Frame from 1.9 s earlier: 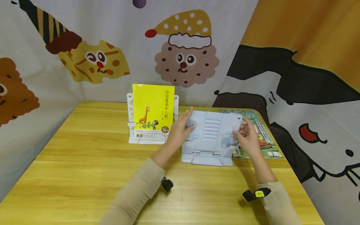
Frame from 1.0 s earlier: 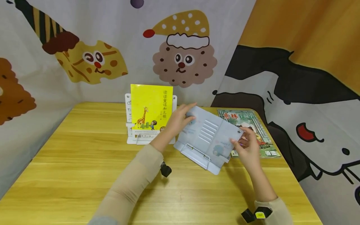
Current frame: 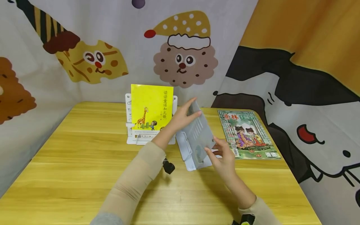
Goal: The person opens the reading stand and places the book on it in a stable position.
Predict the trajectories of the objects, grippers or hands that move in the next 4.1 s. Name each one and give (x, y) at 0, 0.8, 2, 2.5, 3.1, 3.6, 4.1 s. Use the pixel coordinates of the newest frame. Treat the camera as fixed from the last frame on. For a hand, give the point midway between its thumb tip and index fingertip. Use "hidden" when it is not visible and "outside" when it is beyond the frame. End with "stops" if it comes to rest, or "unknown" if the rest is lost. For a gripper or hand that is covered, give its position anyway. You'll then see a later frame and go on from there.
light blue reading stand: (198, 136) (193, 138) (194, 136) (196, 136) (202, 139) (205, 139) (205, 140)
left hand: (200, 104) (200, 107) (202, 107) (205, 107) (216, 110) (223, 112) (224, 113)
right hand: (211, 144) (197, 144) (209, 152) (213, 150) (213, 150) (212, 147) (215, 148)

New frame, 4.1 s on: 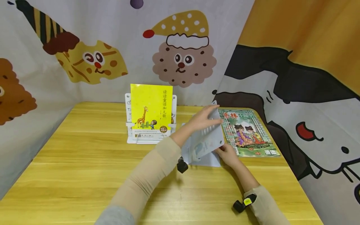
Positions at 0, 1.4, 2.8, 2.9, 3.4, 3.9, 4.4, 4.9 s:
light blue reading stand: (205, 138) (206, 138) (205, 133) (204, 131) (202, 123) stops
left hand: (223, 111) (218, 106) (193, 107) (192, 107) (189, 103) (188, 101) (185, 118) (220, 147)
right hand: (215, 146) (225, 144) (235, 119) (233, 116) (228, 106) (227, 102) (243, 118) (269, 136)

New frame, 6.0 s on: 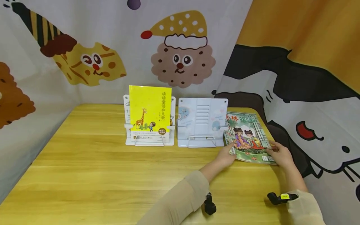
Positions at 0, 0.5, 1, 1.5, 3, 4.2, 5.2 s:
green illustrated magazine: (249, 136) (248, 137) (250, 140) (255, 132) (218, 85) (209, 95) (206, 111)
left hand: (237, 149) (236, 151) (236, 151) (233, 146) (193, 75) (189, 85) (187, 101)
right hand: (271, 146) (270, 146) (272, 148) (279, 142) (245, 80) (234, 87) (228, 103)

